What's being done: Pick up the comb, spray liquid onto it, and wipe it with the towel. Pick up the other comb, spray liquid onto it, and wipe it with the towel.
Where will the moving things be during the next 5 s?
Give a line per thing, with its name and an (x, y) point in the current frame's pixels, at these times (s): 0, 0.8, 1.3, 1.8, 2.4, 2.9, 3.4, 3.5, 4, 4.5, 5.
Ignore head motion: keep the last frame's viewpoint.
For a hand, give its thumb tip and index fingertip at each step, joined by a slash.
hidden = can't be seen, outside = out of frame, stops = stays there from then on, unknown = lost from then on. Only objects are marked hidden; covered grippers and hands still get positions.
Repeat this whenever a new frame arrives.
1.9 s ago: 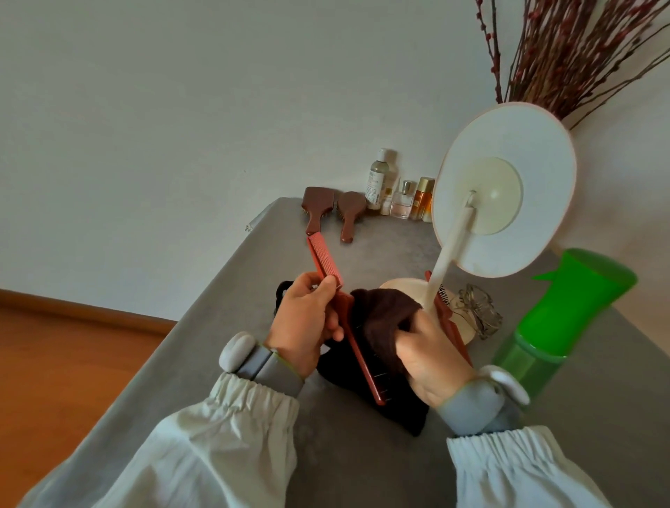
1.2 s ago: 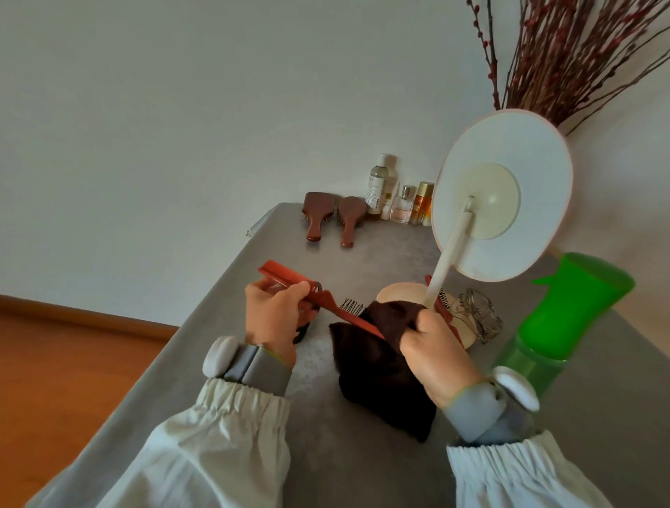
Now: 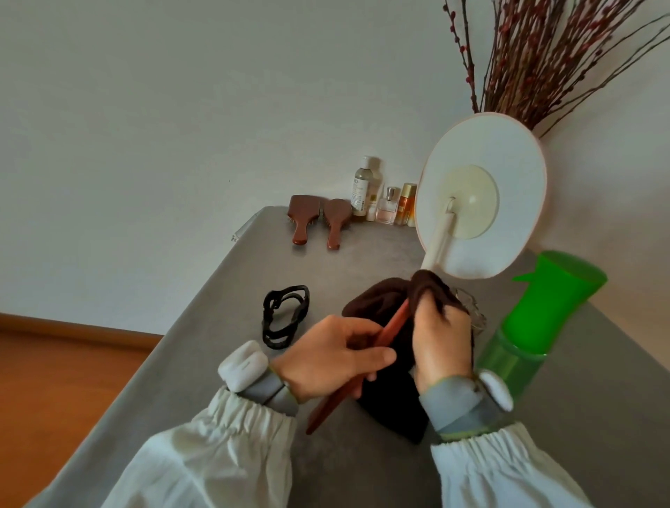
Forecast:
red-brown folding comb: (375, 346) (323, 302) (334, 310) (298, 297) (236, 287) (256, 297) (236, 331) stops
red-brown folding comb: (428, 322) (428, 322) (428, 322) (428, 322) (428, 322) (428, 322) (423, 311) (426, 314) (411, 360) (387, 362) (371, 349)
dark brown towel: (394, 356) (373, 353) (372, 351) (345, 338) (366, 374) (384, 386) stops
green spray bottle: (537, 325) (537, 325) (537, 325) (537, 325) (537, 325) (537, 325) (537, 325) (537, 325) (537, 325) (537, 325) (528, 335)
left hand: (392, 349)/(393, 347) (325, 274)/(346, 282) (332, 279)/(357, 284) (281, 265)/(309, 271) (239, 297)/(239, 271) (248, 309)/(251, 303) (300, 282)/(311, 277) (320, 288)/(331, 283) (379, 309)/(386, 315) (383, 333)/(381, 301) (368, 319)/(369, 295)
right hand: (417, 280)/(396, 288) (350, 324)/(350, 311) (343, 326)/(336, 318) (331, 355)/(319, 353) (360, 333)/(365, 342) (403, 317)/(411, 350) (428, 332)/(428, 329) (426, 336)/(430, 329) (396, 355)/(415, 335) (454, 315)/(464, 294) (518, 276)/(550, 259)

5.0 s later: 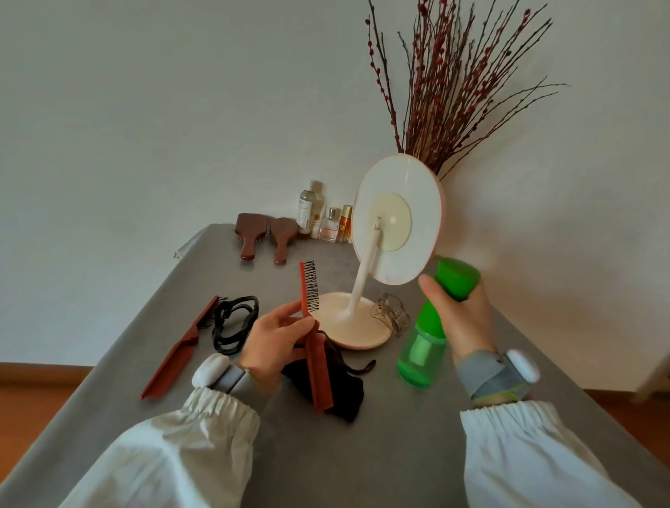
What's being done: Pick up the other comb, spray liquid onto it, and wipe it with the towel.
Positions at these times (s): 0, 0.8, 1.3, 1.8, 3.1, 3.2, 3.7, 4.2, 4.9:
red-brown folding comb: (314, 334) (298, 330) (275, 312) (283, 319) (285, 327) (292, 328) (285, 321) (283, 313) (288, 304)
dark brown towel: (333, 383) (333, 383) (333, 383) (333, 383) (332, 358) (332, 361) (325, 364) (342, 346) (325, 374)
green spray bottle: (434, 323) (401, 360) (407, 385) (453, 333) (468, 327) stops
left hand: (312, 319)/(313, 299) (303, 307)/(313, 300) (262, 291)/(276, 284) (277, 302)/(277, 295) (293, 307)/(295, 295) (314, 315)/(306, 296) (310, 322)/(301, 294) (274, 293)/(282, 291) (293, 301)/(300, 298)
right hand: (425, 278)/(447, 264) (365, 311)/(362, 298) (350, 367)/(351, 354) (430, 294)/(455, 271) (351, 287)/(350, 295) (346, 290)/(342, 300) (344, 283)/(340, 325) (352, 300)/(343, 283) (303, 326)/(300, 319)

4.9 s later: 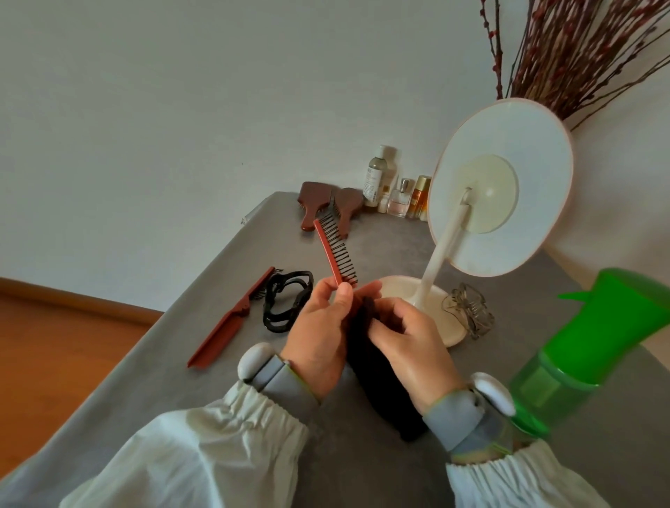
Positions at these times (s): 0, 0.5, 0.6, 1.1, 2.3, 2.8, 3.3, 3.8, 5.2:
red-brown folding comb: (343, 288) (337, 292) (336, 291) (356, 293) (333, 278) (328, 279) (305, 267) (338, 279) (375, 318)
dark brown towel: (380, 372) (386, 362) (378, 368) (375, 378) (377, 374) (373, 376) (391, 364) (379, 369) (397, 369)
left hand: (349, 284)/(358, 282) (337, 274)/(340, 275) (336, 275)/(340, 274) (366, 295)/(375, 299) (337, 268)/(345, 274) (330, 264)/(340, 273) (302, 251)/(316, 258) (346, 273)/(355, 281) (378, 307)/(403, 280)
right hand: (359, 315)/(356, 307) (380, 296)/(372, 306) (364, 301)/(355, 308) (363, 321)/(360, 324) (365, 319)/(364, 327) (363, 319)/(375, 340) (391, 297)/(382, 302) (371, 307)/(374, 324) (383, 298)/(377, 296)

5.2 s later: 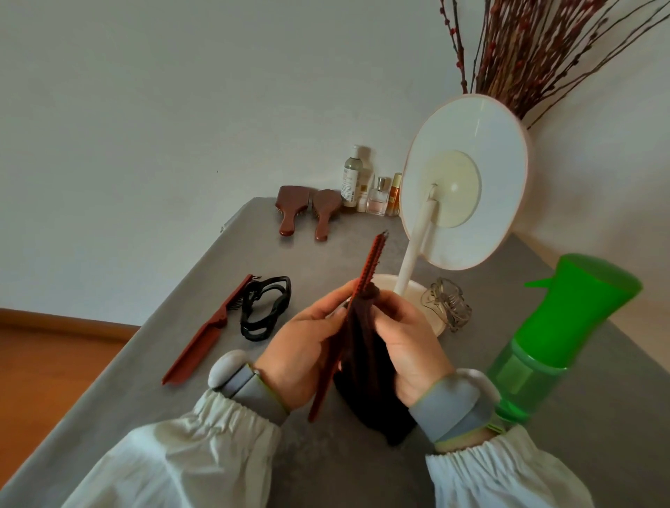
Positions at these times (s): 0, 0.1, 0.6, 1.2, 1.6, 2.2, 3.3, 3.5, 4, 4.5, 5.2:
red-brown folding comb: (349, 319) (344, 321) (349, 321) (351, 318) (349, 339) (333, 334) (344, 336) (353, 342) (354, 344) (348, 350) (345, 350)
dark brown towel: (370, 369) (369, 368) (366, 368) (370, 364) (392, 354) (367, 363) (370, 366) (378, 364) (385, 357) stops
left hand: (351, 308)/(374, 279) (356, 303)/(380, 292) (353, 303)/(375, 282) (358, 328)/(371, 301) (364, 347)/(382, 323) (343, 302)/(359, 316) (349, 307)/(371, 322) (358, 313)/(377, 330) (360, 320)/(370, 347) (359, 318)/(367, 347) (362, 320)/(376, 350)
right hand: (356, 299)/(350, 297) (356, 302)/(347, 303) (369, 287)/(360, 289) (362, 297)/(352, 294) (431, 280)/(419, 285) (348, 300)/(349, 306) (357, 314)/(347, 301) (380, 294)/(366, 293) (390, 298)/(410, 251) (398, 287)/(403, 237) (407, 292)/(395, 259)

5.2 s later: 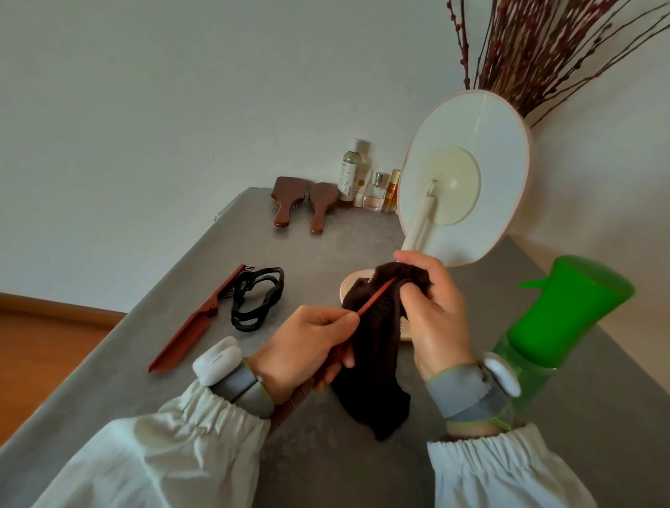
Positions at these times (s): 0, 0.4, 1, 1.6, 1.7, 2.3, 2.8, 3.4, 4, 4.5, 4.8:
red-brown folding comb: (337, 344) (335, 345) (331, 353) (338, 339) (326, 310) (332, 299) (306, 265) (259, 252) (296, 297) (301, 283) (301, 283)
dark brown towel: (375, 351) (373, 355) (381, 349) (388, 344) (380, 342) (336, 364) (348, 365) (356, 374) (355, 384) stops
transparent hair clip: (437, 300) (437, 300) (437, 300) (437, 300) (437, 300) (437, 300) (437, 300) (437, 300) (437, 300) (437, 300) (408, 314)
left hand: (355, 314)/(368, 344) (357, 312)/(373, 324) (355, 314)/(380, 340) (364, 309)/(381, 325) (337, 283)/(360, 293) (332, 279)/(341, 285) (315, 274)/(328, 264) (274, 250)/(271, 247) (289, 306)/(295, 306) (303, 289)/(309, 291) (326, 297)/(331, 298)
right hand: (401, 287)/(391, 254) (394, 275)/(384, 259) (389, 263)/(366, 269) (416, 254)/(371, 272) (407, 263)/(379, 274) (337, 308)/(320, 300) (349, 297)/(328, 310) (368, 308)/(370, 289) (378, 304)/(385, 301) (396, 312)/(409, 311) (413, 317)/(400, 318)

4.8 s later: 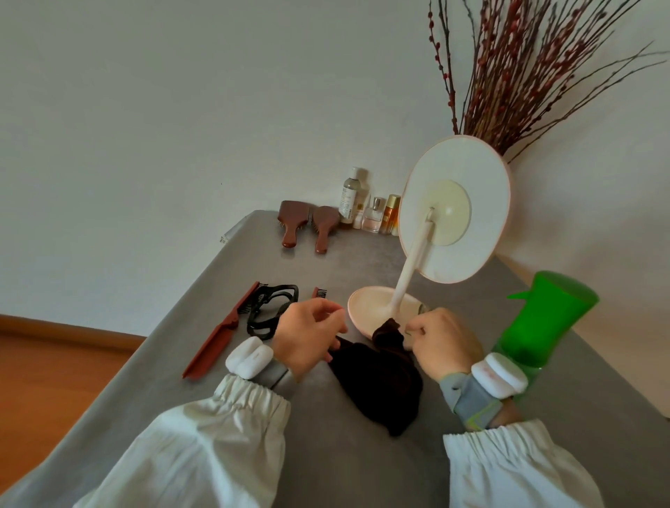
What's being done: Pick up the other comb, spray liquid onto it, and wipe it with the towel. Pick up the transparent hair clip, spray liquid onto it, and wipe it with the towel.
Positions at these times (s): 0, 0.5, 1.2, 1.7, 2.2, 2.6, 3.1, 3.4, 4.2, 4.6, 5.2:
dark brown towel: (381, 379) (381, 379) (381, 379) (381, 379) (381, 379) (381, 379) (381, 379) (381, 379) (379, 359) (379, 358) (372, 351)
green spray bottle: (531, 334) (531, 334) (531, 334) (436, 375) (441, 383) (447, 394) (491, 350) (496, 316) stops
transparent hair clip: (424, 314) (354, 318) (348, 310) (329, 303) (321, 302) (329, 292) (336, 296) (338, 297) (322, 291) (324, 298) (340, 301)
left hand: (341, 309)/(344, 310) (353, 302)/(362, 314) (337, 294)/(343, 288) (326, 285)/(340, 286) (318, 286)/(343, 286) (318, 278)/(343, 290) (321, 277)/(346, 292) (320, 279)/(345, 292) (303, 276)/(325, 279) (302, 275)/(326, 273) (331, 283)/(357, 279)
right hand: (417, 327)/(405, 328) (356, 329)/(334, 318) (489, 274)/(550, 241) (386, 330)/(389, 312) (394, 315)/(399, 298) (389, 338)/(390, 312) (463, 294)/(485, 268) (487, 274)/(531, 245) (383, 309)/(388, 323) (378, 308)/(383, 310) (377, 300)/(368, 272)

